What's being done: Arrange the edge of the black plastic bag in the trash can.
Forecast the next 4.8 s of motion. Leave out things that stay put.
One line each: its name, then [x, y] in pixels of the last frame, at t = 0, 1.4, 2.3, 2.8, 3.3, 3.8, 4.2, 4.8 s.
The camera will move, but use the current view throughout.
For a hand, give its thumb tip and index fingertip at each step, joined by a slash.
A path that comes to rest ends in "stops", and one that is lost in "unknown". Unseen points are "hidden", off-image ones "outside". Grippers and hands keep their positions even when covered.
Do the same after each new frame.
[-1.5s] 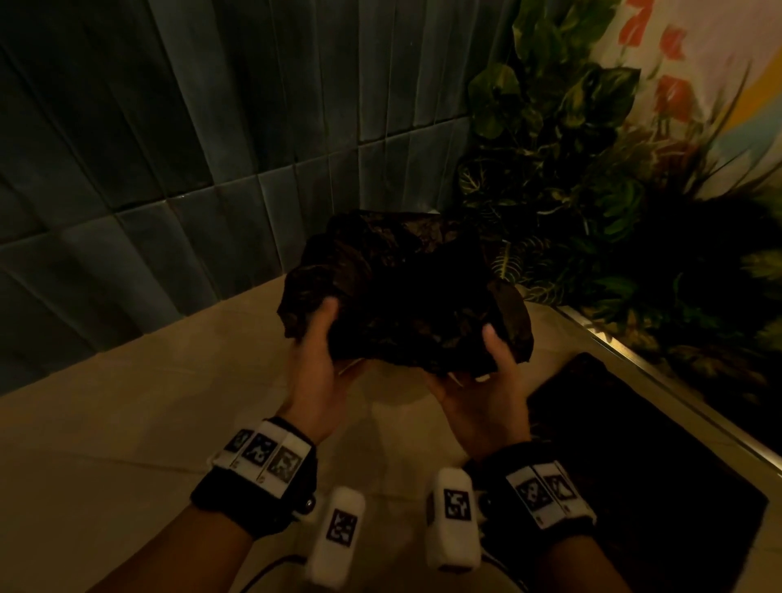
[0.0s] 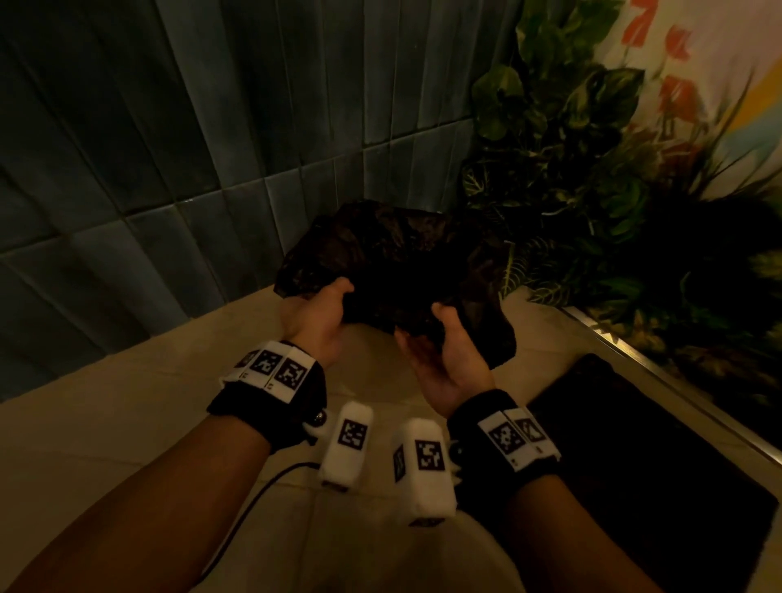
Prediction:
trash can lined with black plastic bag: [398, 279] [385, 294] [361, 293] [358, 291] [358, 287] [359, 279] [354, 275] [352, 275]
left hand: [356, 280]/[343, 276] [310, 335]/[328, 324] [312, 350]/[324, 322] [311, 353]/[316, 328] [300, 322]/[309, 316] [309, 318]/[315, 297] [307, 345]/[315, 311] [294, 321]/[270, 307]
right hand: [426, 302]/[423, 308] [423, 339]/[389, 351] [361, 357]/[355, 326] [364, 352]/[356, 342] [361, 336]/[357, 325] [361, 339]/[362, 306] [371, 348]/[369, 329] [371, 298]/[372, 295]

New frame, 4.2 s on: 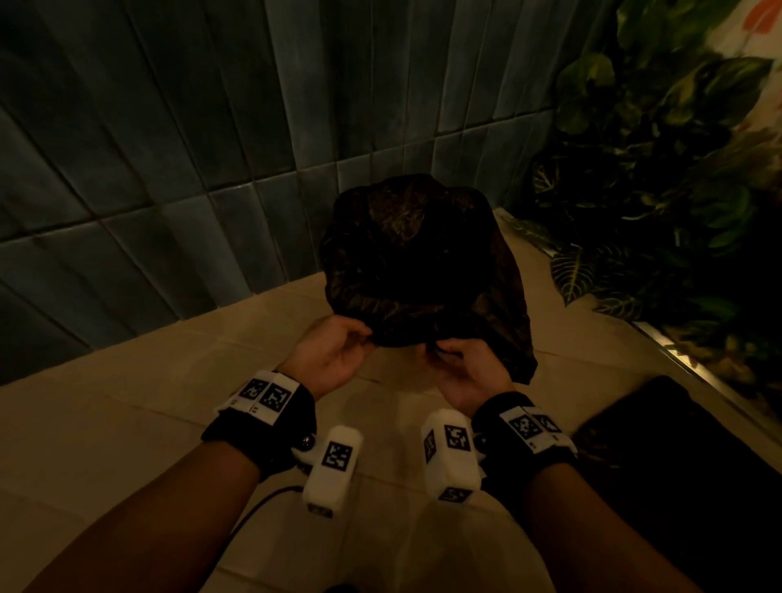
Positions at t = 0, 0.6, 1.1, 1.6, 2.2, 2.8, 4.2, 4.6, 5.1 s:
trash can lined with black plastic bag: [425, 267] [424, 266] [424, 265] [415, 258] [423, 279] [426, 303] [435, 289] [432, 288] [422, 281]
left hand: [373, 333]/[383, 300] [362, 308]/[339, 291] [378, 307]/[389, 292] [371, 306]/[385, 304] [341, 299]/[362, 275] [360, 324]/[368, 327] [393, 344]/[390, 326] [357, 346]/[370, 333] [355, 308]/[364, 297]
right hand: [435, 343]/[433, 323] [445, 292]/[441, 289] [441, 295]/[435, 290] [382, 325]/[382, 295] [379, 327]/[378, 325] [475, 340]/[477, 367] [399, 367]/[394, 339] [454, 320]/[421, 320] [402, 344]/[392, 325]

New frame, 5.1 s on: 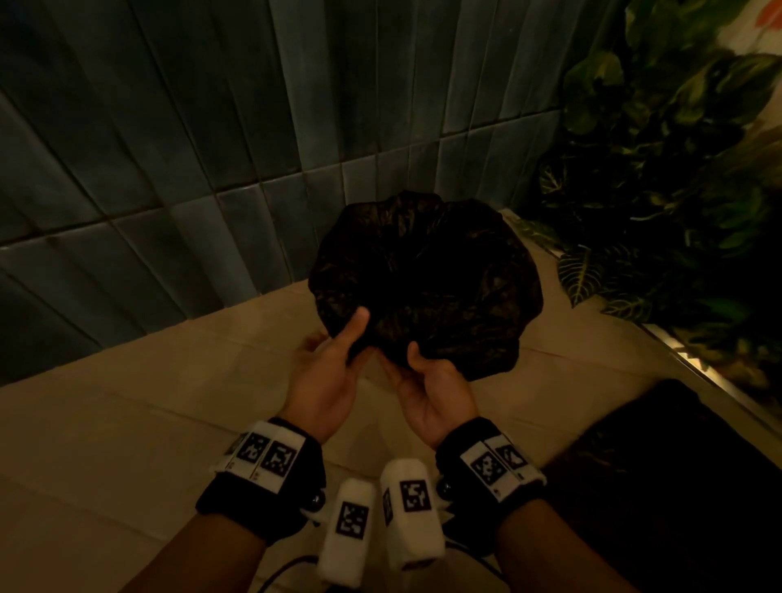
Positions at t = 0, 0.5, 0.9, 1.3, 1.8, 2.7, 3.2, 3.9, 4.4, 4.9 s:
trash can lined with black plastic bag: [425, 281] [427, 280] [431, 275] [434, 274] [430, 271] [429, 268] [424, 259] [418, 265] [415, 273] [427, 288]
left hand: [358, 308]/[367, 297] [367, 325]/[371, 297] [361, 326]/[370, 312] [368, 324]/[374, 300] [376, 294]/[384, 286] [382, 292]/[379, 285] [366, 278]/[352, 271] [380, 320]/[406, 293] [341, 303]/[379, 283] [341, 315]/[360, 275]
right hand: [404, 344]/[395, 325] [454, 314]/[433, 309] [420, 330]/[420, 309] [444, 333]/[438, 314] [452, 294]/[443, 291] [457, 327]/[455, 305] [445, 308]/[457, 295] [444, 346]/[488, 308] [462, 333]/[451, 302] [364, 345]/[362, 314]

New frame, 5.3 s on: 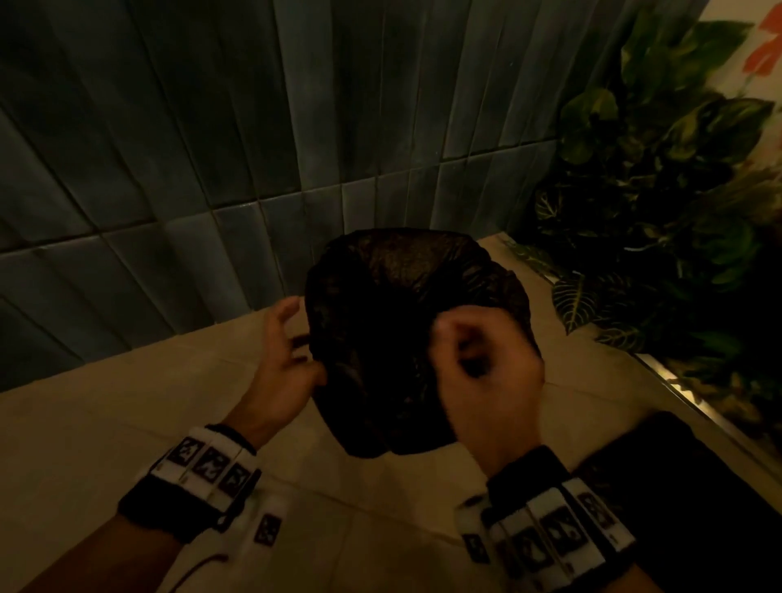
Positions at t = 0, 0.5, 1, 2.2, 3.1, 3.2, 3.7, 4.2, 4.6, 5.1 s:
trash can lined with black plastic bag: [413, 328] [411, 326] [413, 323] [410, 311] [408, 304] stops
left hand: [332, 357]/[311, 297] [378, 368]/[373, 341] [370, 376]/[378, 335] [373, 382]/[374, 350] [381, 367]/[388, 337] [380, 368]/[388, 338] [367, 383]/[382, 340] [369, 381]/[384, 340] [346, 361]/[351, 349] [384, 341]/[377, 318]
right hand: [437, 327]/[437, 322] [450, 371]/[432, 362] [439, 359]/[411, 364] [404, 367]/[404, 351] [450, 346]/[463, 335] [448, 357]/[448, 338] [442, 374]/[437, 350] [403, 362]/[399, 356] [434, 367]/[426, 350] [459, 312]/[452, 335]

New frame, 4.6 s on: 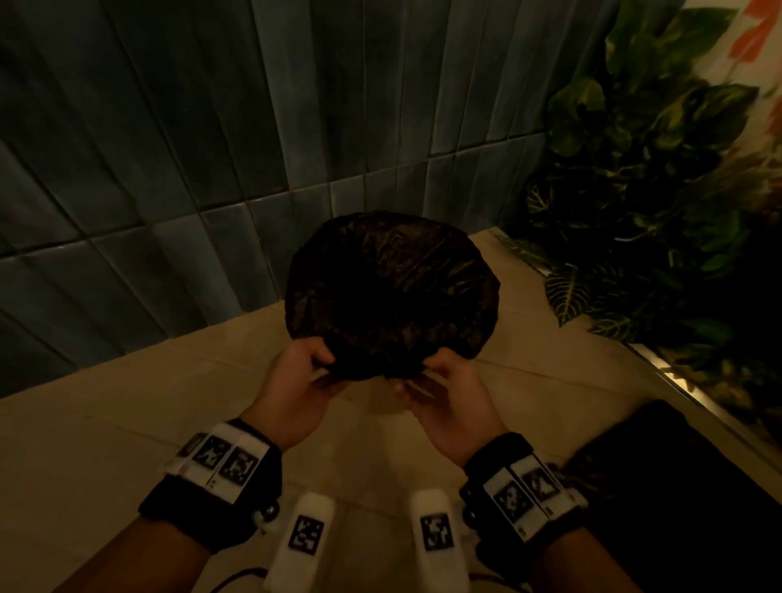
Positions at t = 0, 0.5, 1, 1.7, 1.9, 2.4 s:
left hand: [333, 358]/[337, 345] [370, 337]/[364, 314] [356, 361]/[362, 336] [353, 368]/[362, 332] [353, 357]/[362, 324] [394, 348]/[426, 333]
right hand: [420, 361]/[412, 345] [444, 305]/[440, 329] [404, 364]/[400, 337] [403, 315]/[398, 313] [396, 317]/[397, 314] [402, 338]/[456, 325]

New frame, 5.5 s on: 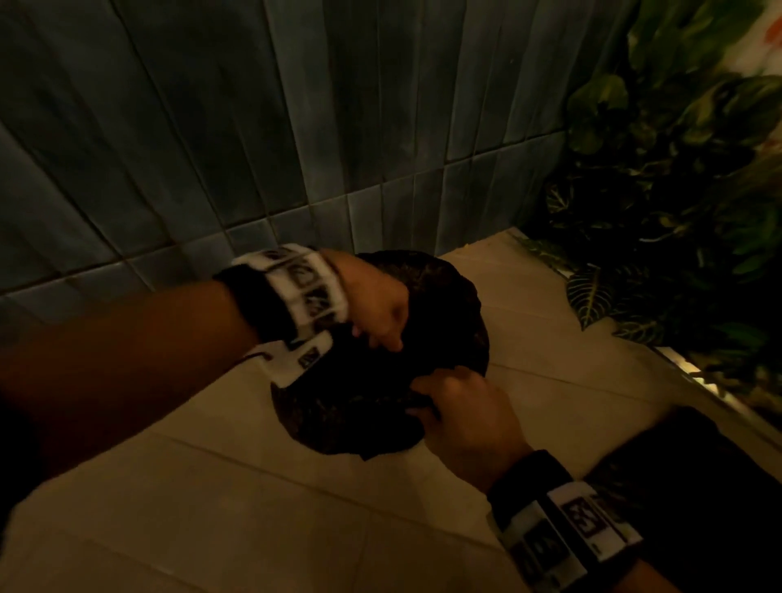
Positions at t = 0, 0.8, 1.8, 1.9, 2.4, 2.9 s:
trash can lined with black plastic bag: [385, 355] [388, 338] [551, 157] [556, 163] [536, 187] [535, 184]
left hand: [394, 342]/[382, 344] [322, 338]/[329, 342] [497, 154]/[486, 167] [512, 167]/[500, 176] [505, 204]/[483, 208] [508, 207]/[488, 210]
right hand: [412, 404]/[406, 404] [453, 354]/[462, 347] [639, 151]/[635, 156] [642, 153]/[639, 155] [607, 167]/[604, 167] [595, 160]/[596, 157]

